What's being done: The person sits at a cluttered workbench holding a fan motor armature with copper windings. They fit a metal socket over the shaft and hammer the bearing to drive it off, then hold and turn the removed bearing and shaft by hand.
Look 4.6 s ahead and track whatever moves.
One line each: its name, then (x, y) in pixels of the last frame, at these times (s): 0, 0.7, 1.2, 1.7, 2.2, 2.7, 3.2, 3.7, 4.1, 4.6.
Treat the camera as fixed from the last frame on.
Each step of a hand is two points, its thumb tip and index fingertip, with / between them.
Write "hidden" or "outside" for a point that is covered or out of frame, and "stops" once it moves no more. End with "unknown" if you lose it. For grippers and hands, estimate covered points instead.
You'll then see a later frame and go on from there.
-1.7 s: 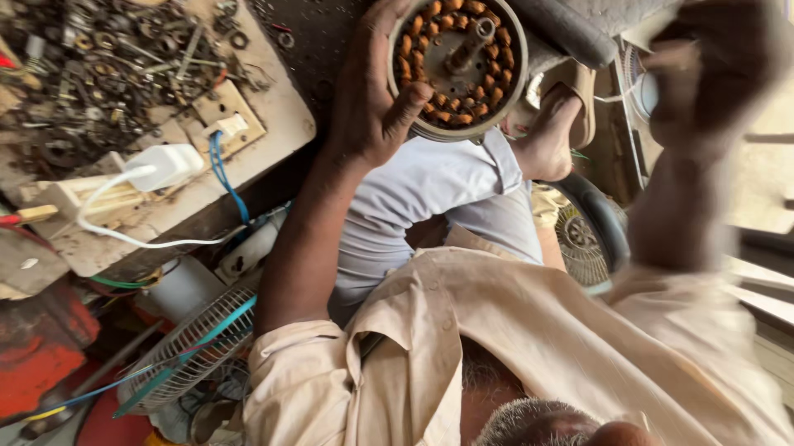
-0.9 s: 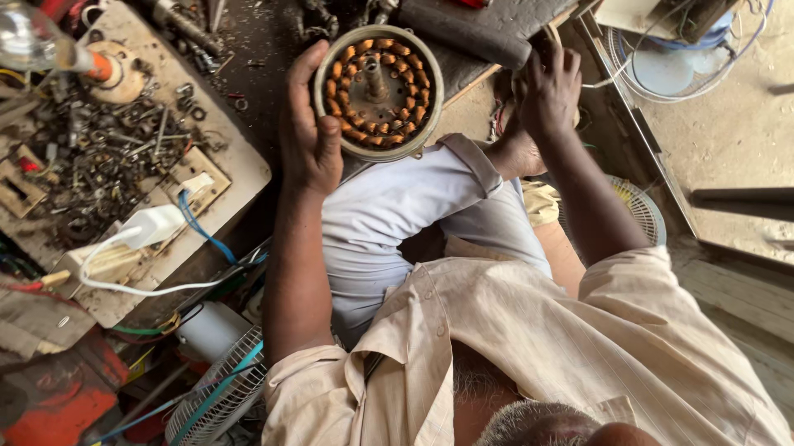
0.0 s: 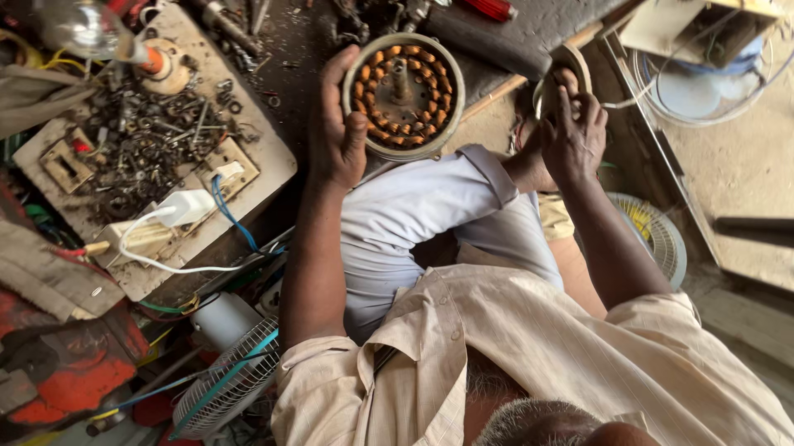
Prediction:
fan motor armature with copper windings in round housing: (402, 95) (402, 88) (407, 85) (413, 84) (414, 87) stops
left hand: (355, 123)/(347, 52) (361, 104)/(349, 43) (367, 94)/(355, 37) (379, 92)/(362, 37) (378, 93)/(365, 41) (374, 94)/(363, 43) (380, 97)/(364, 42) stops
right hand: (538, 121)/(562, 78) (530, 92)/(547, 65) (538, 82)/(549, 66) (525, 98)/(547, 60) (509, 131)/(518, 89) (404, 74)/(450, 53) (416, 73)/(446, 50) (412, 80)/(411, 34) (402, 73)/(431, 48) (416, 72)/(442, 54)

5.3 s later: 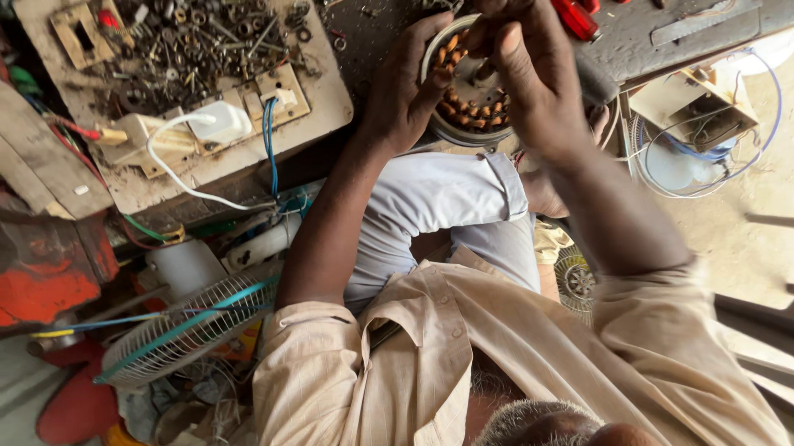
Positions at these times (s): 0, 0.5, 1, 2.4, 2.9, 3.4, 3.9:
left hand: (446, 77)/(442, 16) (426, 78)/(429, 16) (423, 71)/(427, 18) (444, 67)/(446, 11) (450, 66)/(449, 10) stops
right hand: (505, 39)/(487, 21) outside/(449, 21) (504, 9)/(448, 27) (530, 12)/(482, 20) (539, 15)/(486, 19) stops

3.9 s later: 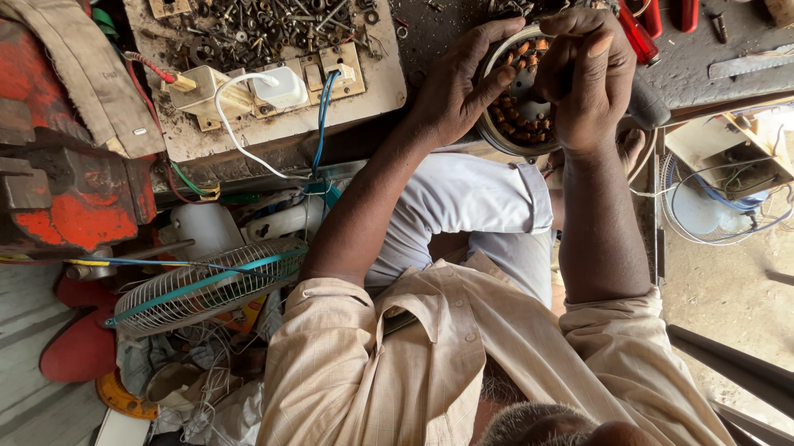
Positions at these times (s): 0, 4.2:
fan motor armature with copper windings in round housing: (528, 90) (556, 68)
left hand: (509, 74)/(514, 19) (66, 194)/(46, 208)
right hand: (607, 39)/(553, 37) (609, 7)/(590, 25)

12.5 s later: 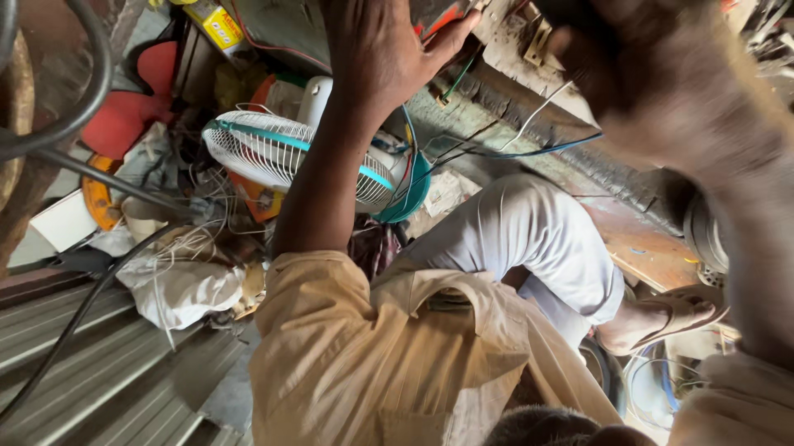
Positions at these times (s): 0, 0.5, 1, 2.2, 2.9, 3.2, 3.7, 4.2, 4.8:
dark grey metal socket pipe: (573, 17) (553, 45) hidden outside (742, 235) (780, 237) hidden hidden hidden
right hand: (562, 39)/(562, 35) (544, 63)/(548, 48) (786, 242)/(777, 234) (793, 228)/outside (748, 219)/(752, 225) (768, 233)/(792, 229) (726, 231)/(736, 228) (718, 228)/(709, 233) (726, 226)/(705, 232)

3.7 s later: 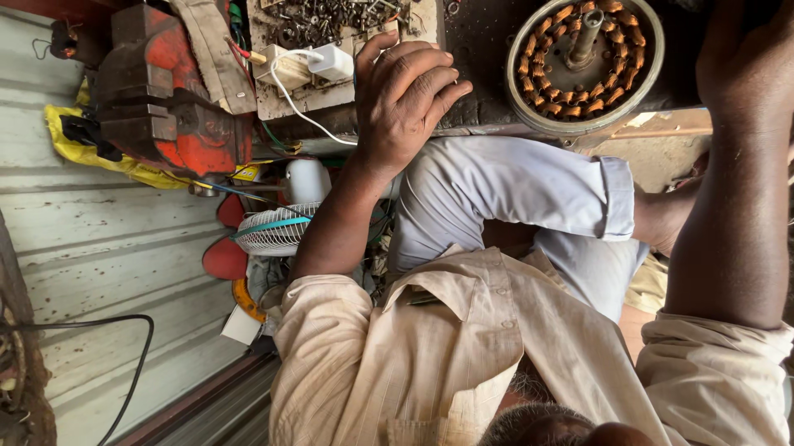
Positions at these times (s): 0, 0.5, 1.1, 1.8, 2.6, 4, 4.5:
left hand: (466, 88)/(452, 75) (466, 89)/(446, 80) (441, 82)/(431, 76) (423, 75)/(417, 71) (428, 45)/(418, 45) (565, 137)/(552, 32) (566, 135)/(552, 34)
right hand: (736, 23)/(756, 6) (721, 29)/(724, 39) (730, 17)/(722, 41) unknown

